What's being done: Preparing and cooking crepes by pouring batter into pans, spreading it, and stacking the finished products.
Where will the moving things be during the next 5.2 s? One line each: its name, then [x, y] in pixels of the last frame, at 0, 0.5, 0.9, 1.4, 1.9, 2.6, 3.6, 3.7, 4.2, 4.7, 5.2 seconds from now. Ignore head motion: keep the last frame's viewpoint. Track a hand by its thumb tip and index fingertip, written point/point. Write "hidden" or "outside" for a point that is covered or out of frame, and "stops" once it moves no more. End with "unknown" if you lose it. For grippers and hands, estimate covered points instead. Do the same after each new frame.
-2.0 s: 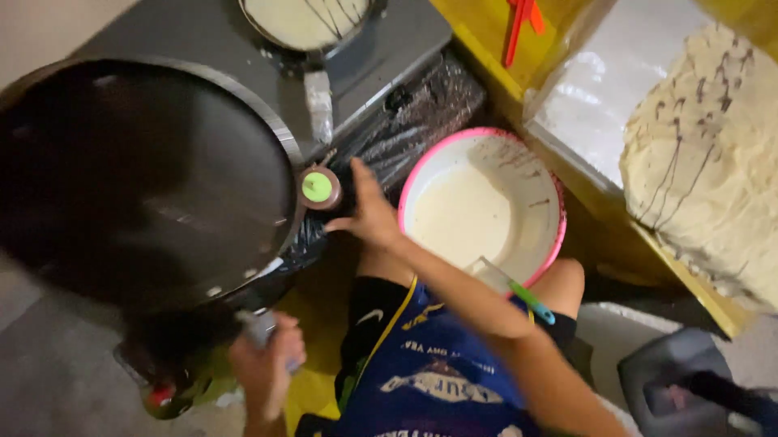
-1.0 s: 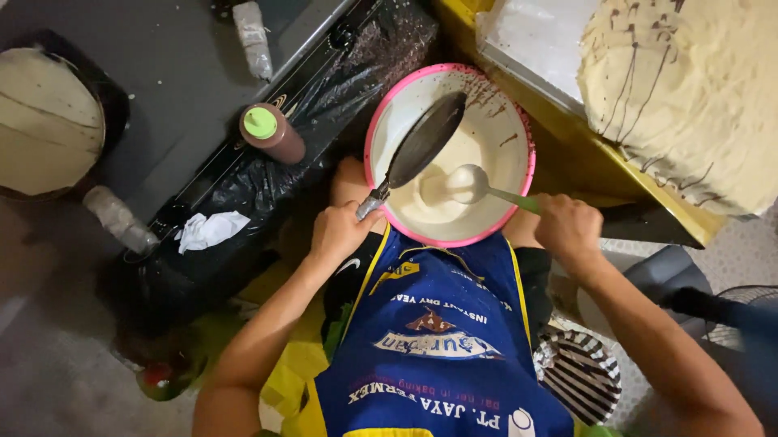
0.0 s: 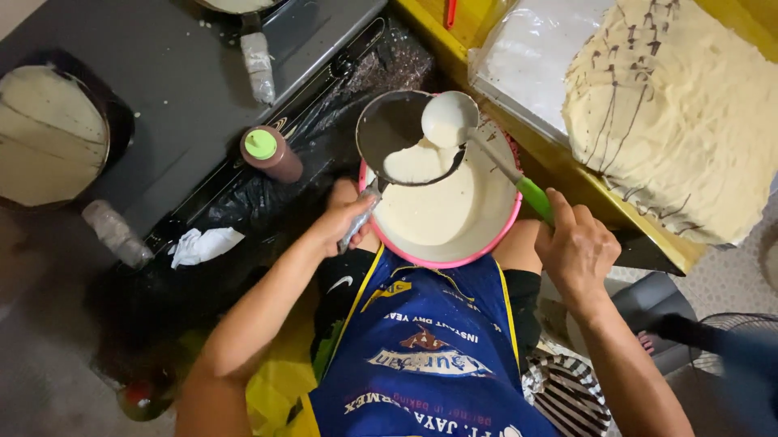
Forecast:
black frying pan with wrapped handle: [411, 138] [439, 123] [466, 177] [464, 164] [425, 164] [409, 159] [11, 141] [17, 142] [28, 162] stops
black frying pan with wrapped handle: [46, 135] [46, 135] [46, 135] [46, 135] [46, 135] [46, 135] outside outside [665, 26] outside [419, 8]
ladle with green handle: [498, 161] [496, 185] [504, 177] [522, 181] [516, 207] [454, 244] [482, 260] stops
chocolate-striped crepe: [46, 135] [46, 135] [46, 135] [46, 135] [46, 135] [46, 135] outside outside [661, 28] hidden hidden
chocolate-striped crepe: hidden hidden hidden hidden hidden hidden [7, 139] [14, 142] [28, 162] stops
left hand: [371, 195]/[371, 220] [421, 219]/[422, 235] [426, 218]/[410, 239] [406, 230]/[396, 247] [395, 223]/[369, 208] [379, 224]/[368, 228] [102, 213]/[138, 227] [99, 215]/[135, 229] unknown
right hand: [554, 222]/[552, 188] [554, 251]/[553, 216] [541, 242]/[545, 216] [560, 247]/[565, 218] [547, 258]/[555, 242] [447, 247]/[465, 240] [320, 124]/[317, 128] [347, 133]/[344, 134] [621, 148]/[619, 142] [683, 98]/[704, 69] [486, 128]/[465, 159]

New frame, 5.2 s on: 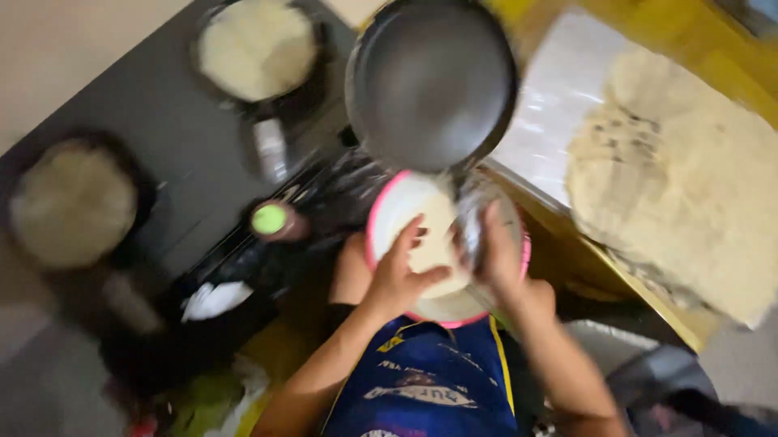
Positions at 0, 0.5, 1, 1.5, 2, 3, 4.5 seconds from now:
black frying pan with wrapped handle: [432, 83] [175, 242] [445, 248] [471, 259] [242, 197] [422, 231] [432, 180]
ladle with green handle: [496, 311] [496, 311] [496, 311] [496, 311] [501, 303] [511, 285] [468, 241]
chocolate squeeze bottle with green cap: [281, 222] [275, 224] [492, 289] [529, 285] [366, 218] [291, 226] [291, 226]
left hand: [453, 273]/[419, 218] [250, 353]/[238, 363] [417, 334]/[399, 338] [438, 337]/[417, 341] [292, 319]/[274, 325] [385, 305]/[359, 310] [412, 287]/[411, 289]
right hand: [493, 193]/[474, 219] [265, 253]/[287, 203] [485, 312]/[494, 262] [520, 307]/[544, 261] [364, 243]/[368, 209] [551, 302]/[546, 301] [542, 280]/[536, 259]

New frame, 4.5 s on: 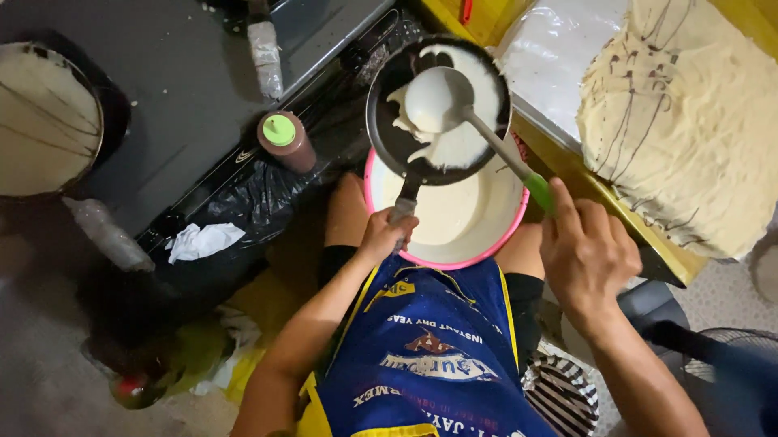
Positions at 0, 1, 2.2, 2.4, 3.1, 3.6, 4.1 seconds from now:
black frying pan with wrapped handle: [438, 109] [466, 159] [485, 188] [475, 184] [452, 169] [450, 135] [396, 175]
ladle with green handle: [498, 148] [518, 180] [566, 172] [553, 189] [568, 197] [476, 255] hidden
left hand: [414, 222]/[411, 225] [413, 218]/[388, 230] [420, 251]/[408, 256] [410, 245]/[390, 251] [396, 247]/[377, 253] [391, 239]/[381, 237] [383, 266]/[388, 264]
right hand: [560, 203]/[559, 179] [533, 229]/[549, 209] [603, 239]/[605, 214] [583, 257]/[597, 231] [574, 261]/[600, 246] [492, 277]/[491, 275] [302, 72]/[311, 75]

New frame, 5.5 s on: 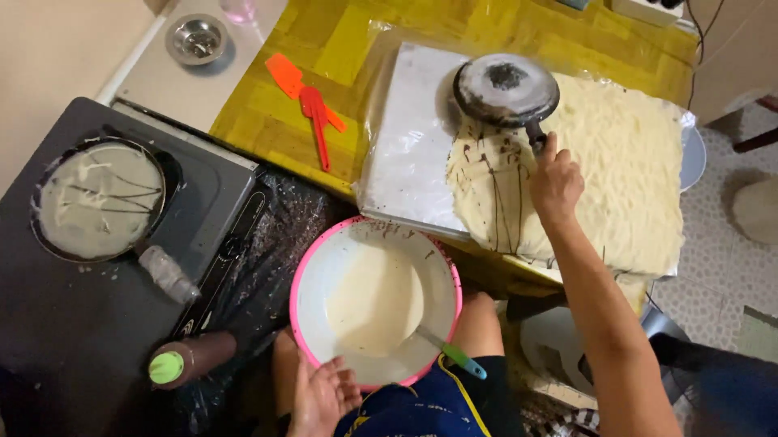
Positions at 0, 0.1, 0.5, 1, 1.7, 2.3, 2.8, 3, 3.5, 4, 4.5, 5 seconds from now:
black frying pan with wrapped handle: [506, 90] [511, 82] [433, 52] [78, 375] [326, 309] [395, 308] [107, 337] outside [313, 310] [330, 297] [340, 289] [318, 281]
ladle with green handle: [445, 347] [445, 347] [445, 347] [445, 347] [445, 347] [445, 347] [445, 347] [445, 347] [441, 332] [441, 318] [380, 333] [352, 308]
chocolate squeeze bottle with green cap: [194, 358] [194, 358] [194, 358] [269, 338] [398, 303] [463, 326] [282, 303] [179, 345] stops
left hand: [296, 354]/[343, 361] [302, 359]/[339, 367] [359, 327]/[357, 324] outside [315, 427]/[308, 425] [372, 403]/[364, 410] outside outside [309, 433]/outside [299, 389]/[280, 394] [299, 360]/[299, 372] [285, 368]/[299, 384]
right hand: [547, 160]/[554, 132] [552, 159]/[560, 129] [485, 158]/[492, 140] [225, 383]/[228, 360] [390, 349]/[432, 299] [452, 346]/[490, 320] [283, 329]/[287, 293] [186, 371]/[186, 321] [469, 316]/[470, 300] [489, 324]/[489, 326] [445, 352]/[428, 336] [428, 328]/[406, 315]

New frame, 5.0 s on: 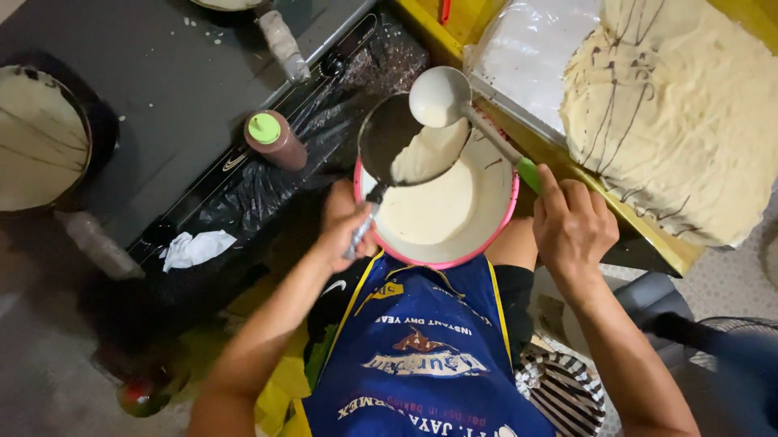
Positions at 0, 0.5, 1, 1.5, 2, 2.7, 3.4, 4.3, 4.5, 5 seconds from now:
black frying pan with wrapped handle: [32, 140] [32, 140] [32, 140] [32, 140] [32, 140] [32, 140] outside [526, 97] [722, 46] [679, 13]
black frying pan with wrapped handle: [413, 140] [463, 122] [465, 171] [506, 172] [430, 164] [426, 159] [330, 96] [26, 167] stops
ladle with green handle: [496, 138] [496, 173] [511, 178] [545, 160] [538, 196] [473, 237] hidden [484, 264] stops
chocolate-striped crepe: [32, 140] [32, 140] [32, 140] [32, 140] [32, 140] [32, 140] outside [522, 97] [723, 46] [672, 39]
left hand: [368, 202]/[370, 224] [424, 214]/[422, 230] [418, 230]/[399, 233] [433, 254]/[420, 260] [378, 237]/[364, 229] [370, 228]/[365, 223] [259, 206]/[270, 207] [83, 265]/[134, 246] [191, 308]/[231, 304] [254, 277]/[272, 289]
right hand: [553, 186]/[542, 164] [551, 217]/[550, 199] [545, 229]/[551, 206] [578, 227]/[586, 201] [563, 247]/[580, 224] [492, 250]/[501, 234] [23, 213]/[26, 226] [563, 220]/[537, 219] [647, 174]/[648, 172] [677, 114]/[709, 84]

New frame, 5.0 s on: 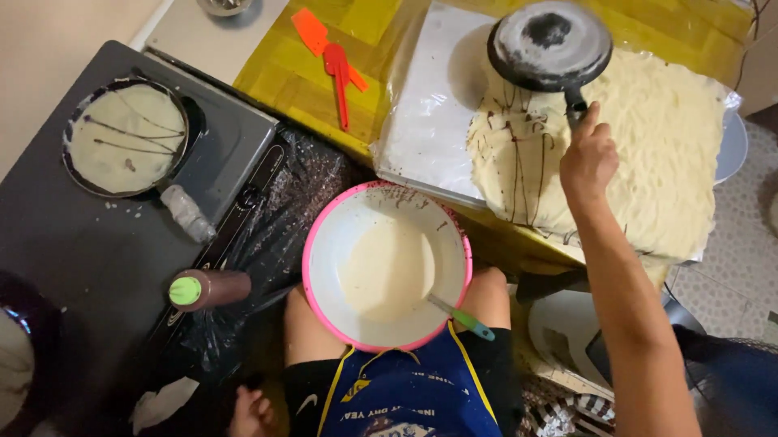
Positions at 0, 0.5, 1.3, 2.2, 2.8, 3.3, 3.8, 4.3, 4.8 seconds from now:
black frying pan with wrapped handle: [550, 46] [367, 96] [212, 290] [409, 252] [26, 369] [263, 263] [465, 284] [593, 392] [286, 247]
chocolate squeeze bottle with green cap: [209, 289] [209, 289] [302, 257] [456, 309] [232, 256] [230, 259] [229, 262] [229, 262] hidden
red plastic spatula: [339, 83] [339, 83] [339, 83] [339, 83] [339, 83] [334, 80] [552, 310] outside [371, 200]
chocolate-striped crepe: [550, 72] [512, 75] stops
left hand: [240, 380]/[260, 387] [372, 294]/[348, 261] [235, 416]/outside [376, 349]/[366, 359] [178, 433]/[177, 434] [283, 387]/[281, 380] [423, 361]/[398, 381] [530, 429]/[504, 428] [296, 388]/[298, 389]
right hand: [583, 133]/[598, 103] [410, 223]/[411, 247] [279, 277]/[302, 231] [460, 331]/[467, 285] [231, 284]/[237, 237] [347, 114]/[345, 95] [565, 347]/[568, 332] outside [398, 233]/[394, 206]

